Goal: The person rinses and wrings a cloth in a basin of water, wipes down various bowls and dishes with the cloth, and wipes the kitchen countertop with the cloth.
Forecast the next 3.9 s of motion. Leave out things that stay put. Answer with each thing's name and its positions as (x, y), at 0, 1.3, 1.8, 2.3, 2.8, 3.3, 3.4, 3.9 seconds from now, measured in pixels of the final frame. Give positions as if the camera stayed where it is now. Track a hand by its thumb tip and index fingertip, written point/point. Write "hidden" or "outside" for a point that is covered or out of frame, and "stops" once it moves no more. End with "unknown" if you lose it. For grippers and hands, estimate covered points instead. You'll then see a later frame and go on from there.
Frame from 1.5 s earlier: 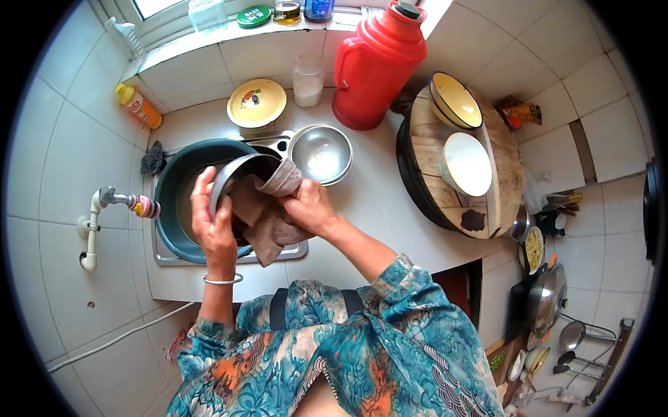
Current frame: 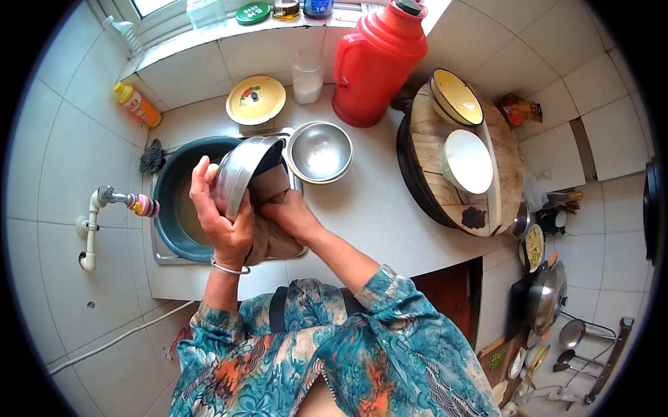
brown cloth: (271, 214) (273, 248) (310, 161) (275, 159) (264, 242) (283, 186) (290, 176) (312, 187)
steel bowl: (248, 175) (284, 188) (230, 197) (253, 205) (272, 162) (286, 113) (288, 105) (250, 174)
left hand: (246, 190)/(203, 159) (275, 209)/(259, 138) (233, 222)/(207, 145) (223, 193)/(213, 147) (245, 170)/(245, 150) (326, 230)/(280, 176) (321, 240)/(285, 180) (217, 163)/(215, 143)
right hand: (264, 204)/(262, 197) (255, 232)/(241, 213) (299, 187)/(290, 159) (271, 188)/(278, 152) (274, 185)/(271, 172) (295, 134)/(297, 125) (302, 127)/(302, 120) (297, 197)/(294, 178)

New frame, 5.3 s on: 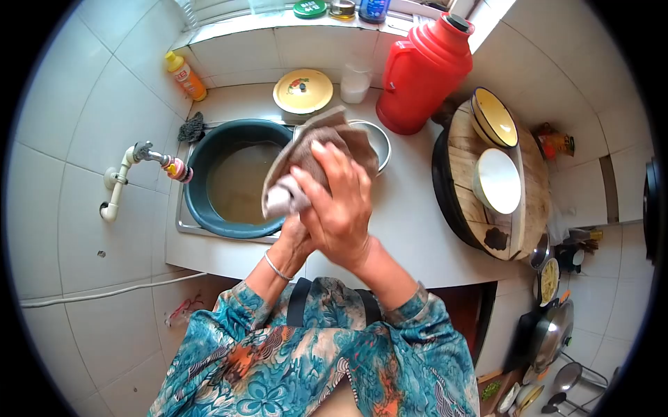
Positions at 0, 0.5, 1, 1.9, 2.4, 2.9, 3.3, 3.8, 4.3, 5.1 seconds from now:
brown cloth: (313, 156) (355, 210) (382, 184) (408, 266) (411, 262) (409, 259) (395, 259) (418, 227) (388, 186) (404, 283)
steel bowl: (297, 172) (326, 176) (338, 179) (496, 107) (489, 116) (500, 119) stops
steel bowl: (374, 144) (374, 144) (374, 144) (374, 144) (374, 144) (374, 144) (363, 151) (338, 134) (277, 171) (365, 285)
left hand: (312, 185)/(327, 179) (333, 197)/(339, 203) (345, 200)/(345, 209) (490, 106)/(486, 108) (484, 105)/(472, 99) (350, 136)/(340, 120) (345, 157)/(339, 154) (308, 135)/(319, 119) (255, 172)/(265, 150) (316, 222)/(324, 207)
right hand: (308, 201)/(304, 170) (365, 176)/(347, 191) (380, 198)/(382, 178) (420, 265)/(411, 272) (424, 260)/(417, 264) (424, 252)/(419, 248) (408, 253)/(408, 250) (422, 234)/(422, 219) (407, 182)/(405, 168) (413, 247)/(408, 221)

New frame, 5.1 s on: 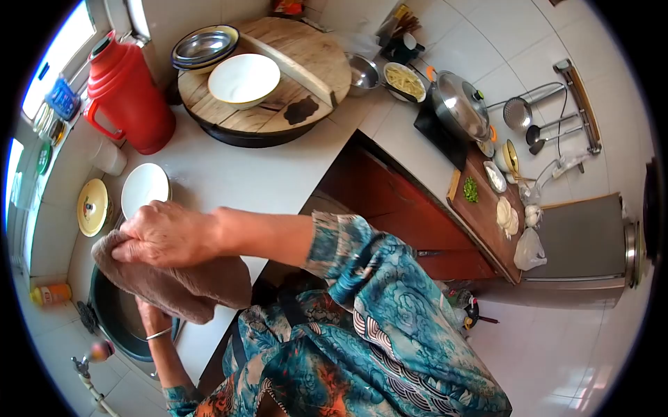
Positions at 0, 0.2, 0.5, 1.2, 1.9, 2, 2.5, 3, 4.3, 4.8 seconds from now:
brown cloth: (177, 279) (275, 261) (339, 251) (394, 253) (383, 251) (425, 230) (373, 233) (430, 244) (383, 242) (395, 261)
steel bowl: (223, 286) (261, 282) (335, 253) (392, 250) (370, 205) (380, 210) (398, 244) (352, 221) (390, 238) (368, 232)
left hand: (159, 288)/(154, 272) (254, 254)/(251, 226) (318, 223)/(320, 213) (390, 227)/(393, 219) (349, 192)/(352, 172) (363, 200)/(366, 180) (381, 232)/(384, 213) (339, 205)/(339, 193) (373, 220)/(375, 207) (353, 211)/(356, 200)
right hand: (128, 263)/(124, 244) (239, 268)/(202, 240) (323, 219)/(319, 205) (400, 224)/(401, 220) (398, 229)/(392, 226) (421, 229)/(422, 214) (364, 243)/(360, 237) (450, 235)/(439, 236) (365, 262)/(367, 247) (396, 277)/(390, 262)

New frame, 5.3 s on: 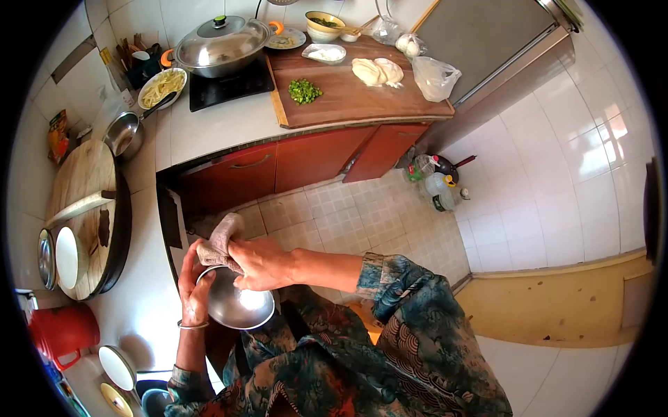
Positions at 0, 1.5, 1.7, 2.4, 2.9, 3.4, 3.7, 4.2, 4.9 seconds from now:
brown cloth: (219, 242) (254, 252) (221, 210) (147, 229) (124, 268) (140, 303) (134, 284) (137, 283) (140, 320)
steel bowl: (237, 297) (209, 228) (177, 207) (201, 240) (134, 281) (34, 263) (43, 262) (51, 224) (51, 224)
left hand: (209, 273)/(198, 238) (180, 233)/(169, 218) (178, 234)/(183, 238) (186, 261)/(189, 259) (116, 302)/(119, 299) (38, 289)/(43, 292) (42, 281)/(48, 289) (52, 308)/(56, 314) (131, 372)/(133, 371)
right hand: (240, 281)/(227, 248) (228, 226)/(228, 219) (225, 262)/(209, 236) (152, 201)/(145, 219) (121, 271)/(117, 269) (136, 296)/(141, 300) (132, 275)/(137, 280) (130, 266)/(136, 275) (137, 321)/(141, 317)

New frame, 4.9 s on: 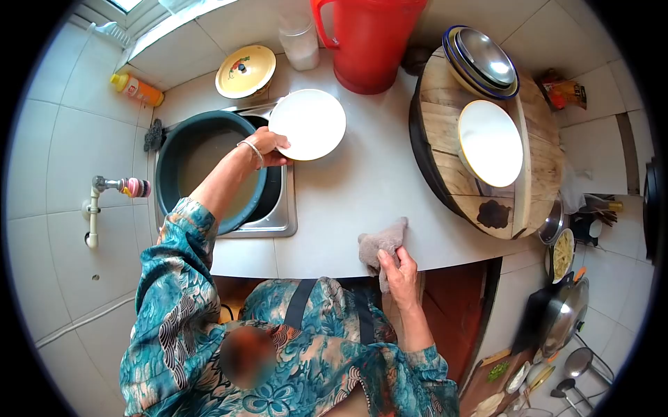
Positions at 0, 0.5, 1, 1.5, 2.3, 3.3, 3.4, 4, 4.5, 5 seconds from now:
brown cloth: (380, 246) (398, 235) (418, 237) (363, 182) (236, 199) (305, 176) (308, 177) (300, 168) (299, 184) (293, 186)
white bowl with yellow rim: (308, 124) (342, 132) (336, 117) (246, 182) (250, 194) (273, 151) (276, 151) (266, 177) (248, 137) (283, 172)
left hand: (290, 144)/(290, 139) (315, 137)/(314, 122) (302, 129)/(308, 99) (249, 180)/(224, 142) (246, 173)/(254, 157) (267, 161)/(248, 126) (265, 163)/(251, 131) (267, 167)/(259, 130) (251, 150)/(227, 123) (270, 178)/(277, 134)
right hand: (383, 251)/(382, 244) (407, 248)/(405, 245) (434, 244)/(427, 245) (407, 183)/(399, 152) (235, 165)/(237, 154) (316, 153)/(331, 146) (319, 157)/(332, 146) (297, 159)/(313, 127) (317, 170)/(329, 150) (274, 194)/(267, 162)

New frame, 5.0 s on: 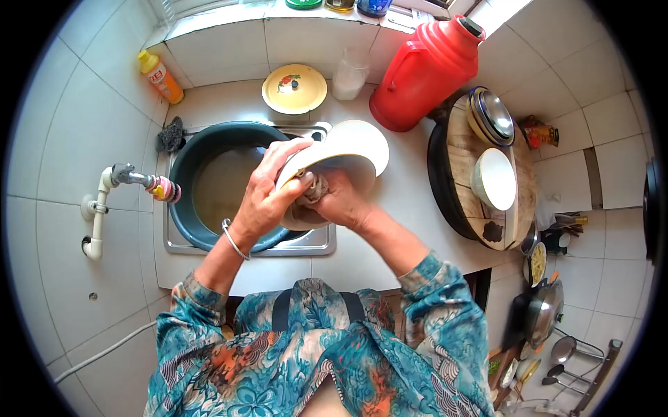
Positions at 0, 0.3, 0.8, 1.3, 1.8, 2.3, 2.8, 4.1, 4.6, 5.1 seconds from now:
brown cloth: (311, 191) (292, 219) (345, 205) (281, 141) (373, 138) (332, 228) (376, 241) (436, 214) (450, 254) (502, 234)
white bowl with yellow rim: (329, 175) (328, 171) (280, 143) (302, 210) (308, 159) (338, 137) (365, 168) (438, 250) (448, 199) (453, 250)
left hand: (304, 180)/(308, 140) (312, 174)/(308, 113) (254, 125)/(236, 91) (300, 187)/(301, 135) (263, 142)/(268, 125) (333, 204)/(326, 177) (331, 159)/(330, 127) (428, 252)/(431, 231) (447, 220)/(439, 210) (443, 250)/(439, 239)
right hand: (292, 197)/(288, 166) (301, 207)/(291, 203) (360, 208)/(361, 206) (311, 181)/(299, 147) (330, 158)/(345, 140) (340, 170)/(335, 159) (388, 194)/(386, 173) (463, 227)/(447, 206) (450, 243)/(453, 225) (505, 249)/(496, 233)

